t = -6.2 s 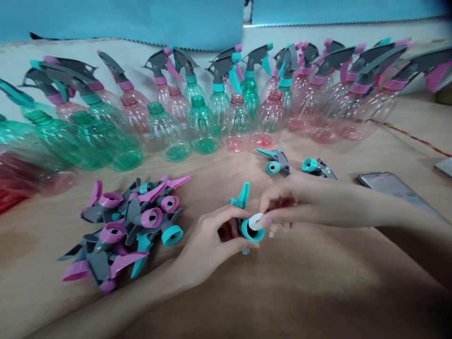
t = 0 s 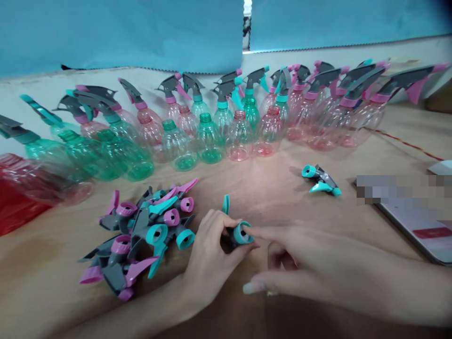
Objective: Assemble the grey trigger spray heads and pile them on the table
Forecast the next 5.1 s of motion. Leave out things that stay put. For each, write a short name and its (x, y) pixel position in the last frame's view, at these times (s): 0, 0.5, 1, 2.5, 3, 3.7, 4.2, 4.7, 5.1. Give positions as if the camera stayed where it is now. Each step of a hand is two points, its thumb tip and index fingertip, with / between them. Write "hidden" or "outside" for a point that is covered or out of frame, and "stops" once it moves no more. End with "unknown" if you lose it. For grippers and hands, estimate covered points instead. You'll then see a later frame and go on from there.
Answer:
grey and teal spray head: (237, 233) (233, 229) (230, 221) (231, 222) (233, 224) (239, 228) (239, 224) stops
white ring gasket: (244, 233) hidden hidden (237, 224) (239, 228) (241, 223) (243, 219) (243, 226) (243, 226)
left hand: (255, 240)/(240, 234) (238, 241)/(238, 233) (238, 233)/(235, 221) (246, 234)/(233, 226) (251, 240)/(236, 229) (254, 245)/(244, 232) (254, 243)/(242, 227) stops
right hand: (253, 289)/(244, 275) (249, 237)/(244, 234) (254, 233)/(235, 224) (243, 222)/(238, 230) (242, 228)/(248, 232) (253, 228)/(259, 239) (255, 222)/(254, 225) (257, 234)/(253, 239) (256, 222)/(250, 226)

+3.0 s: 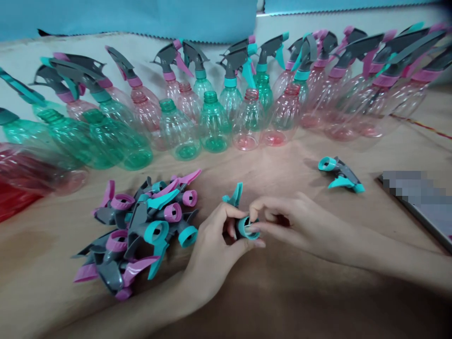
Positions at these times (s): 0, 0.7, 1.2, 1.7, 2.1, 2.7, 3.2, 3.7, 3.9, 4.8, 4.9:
white ring gasket: (249, 227) (253, 223) (256, 220) (254, 225) (254, 226) (254, 229) (253, 231) (251, 228) (252, 229) (255, 232) (248, 232)
left hand: (261, 240)/(245, 227) (264, 246)/(253, 231) (266, 244)/(252, 225) (264, 245)/(251, 225) (265, 244)/(251, 224) (261, 243)/(251, 226) (256, 242)/(248, 234) (263, 245)/(250, 231) (261, 245)/(253, 230) (260, 244)/(256, 229) (251, 245)/(253, 226)
right hand: (253, 227)/(259, 233) (266, 229)/(273, 240) (273, 225)/(271, 228) (271, 236)/(266, 241) (271, 222)/(263, 226) (271, 238)/(259, 229) (264, 234)/(257, 230) (263, 235)/(256, 238) (265, 236)/(258, 243) (268, 234)/(267, 240) (271, 251)/(265, 246)

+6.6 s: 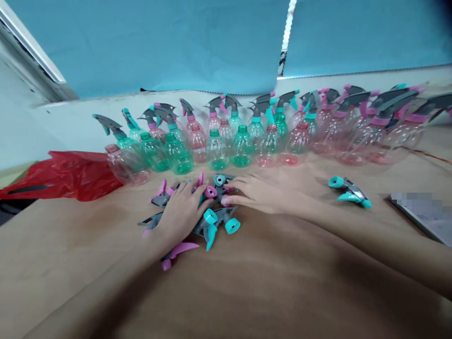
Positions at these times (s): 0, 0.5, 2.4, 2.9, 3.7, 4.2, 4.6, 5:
grey and teal spray head: (350, 190) hidden (278, 227) (277, 226) (278, 224) stops
white ring gasket: hidden hidden (295, 216) (290, 213) hidden hidden hidden (293, 206)
left hand: (210, 198)/(207, 185) (274, 215)/(279, 196) (300, 230)/(294, 209) (301, 227)/(292, 208) (285, 219)/(292, 209) (284, 218)/(291, 208) (286, 219)/(293, 208) (287, 219)/(288, 206)
right hand: (226, 203)/(223, 192) (305, 196)/(295, 179) (306, 201)/(306, 208) (295, 216)/(277, 186) (287, 219)/(271, 185) (287, 219)/(274, 193) (288, 217)/(276, 193) (291, 216)/(276, 194)

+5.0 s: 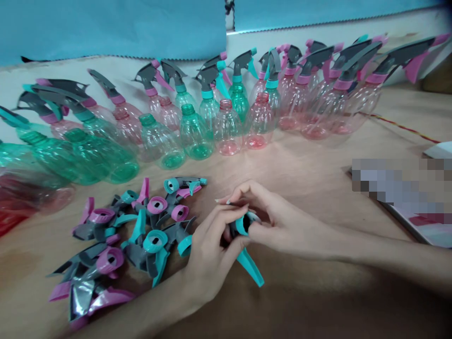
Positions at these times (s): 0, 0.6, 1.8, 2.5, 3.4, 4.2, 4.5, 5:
grey and teal spray head: (239, 233) (237, 227) (240, 230) (241, 232) (242, 235) (245, 238) (244, 235) (220, 259)
white ring gasket: (252, 218) (245, 197) (245, 218) (244, 221) (247, 223) (249, 225) (238, 229) (216, 238)
left hand: (250, 232)/(249, 216) (250, 227)/(242, 210) (255, 233)/(243, 211) (258, 236)/(244, 218) (261, 241)/(246, 217) (256, 239)/(243, 219) (253, 234)/(243, 218) (233, 250)/(221, 229)
right hand: (252, 231)/(231, 208) (245, 202)/(244, 207) (256, 218)/(252, 221) (254, 227)/(249, 227) (258, 221)/(250, 227) (262, 231)/(254, 232) (259, 227)/(262, 229) (245, 316)/(221, 225)

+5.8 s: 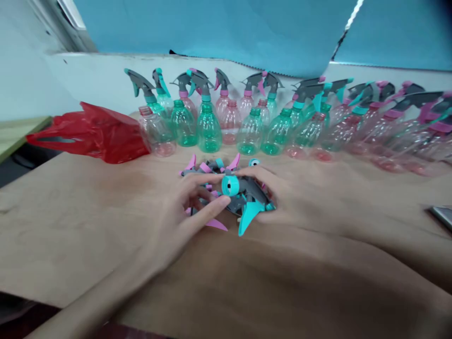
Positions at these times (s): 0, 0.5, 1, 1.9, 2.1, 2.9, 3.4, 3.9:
grey and teal spray head: (244, 197) (237, 199) (234, 199) (261, 188) stops
grey and pink spray head: hidden hidden (198, 177) (223, 164) (251, 178) (312, 213) (315, 213) (317, 215)
left hand: (225, 199)/(222, 182) (187, 203)/(188, 196) (210, 190)/(203, 175) (228, 175)/(226, 163) (253, 186)/(258, 172) (318, 223)/(324, 214) (314, 225)/(322, 211) (315, 223)/(330, 206)

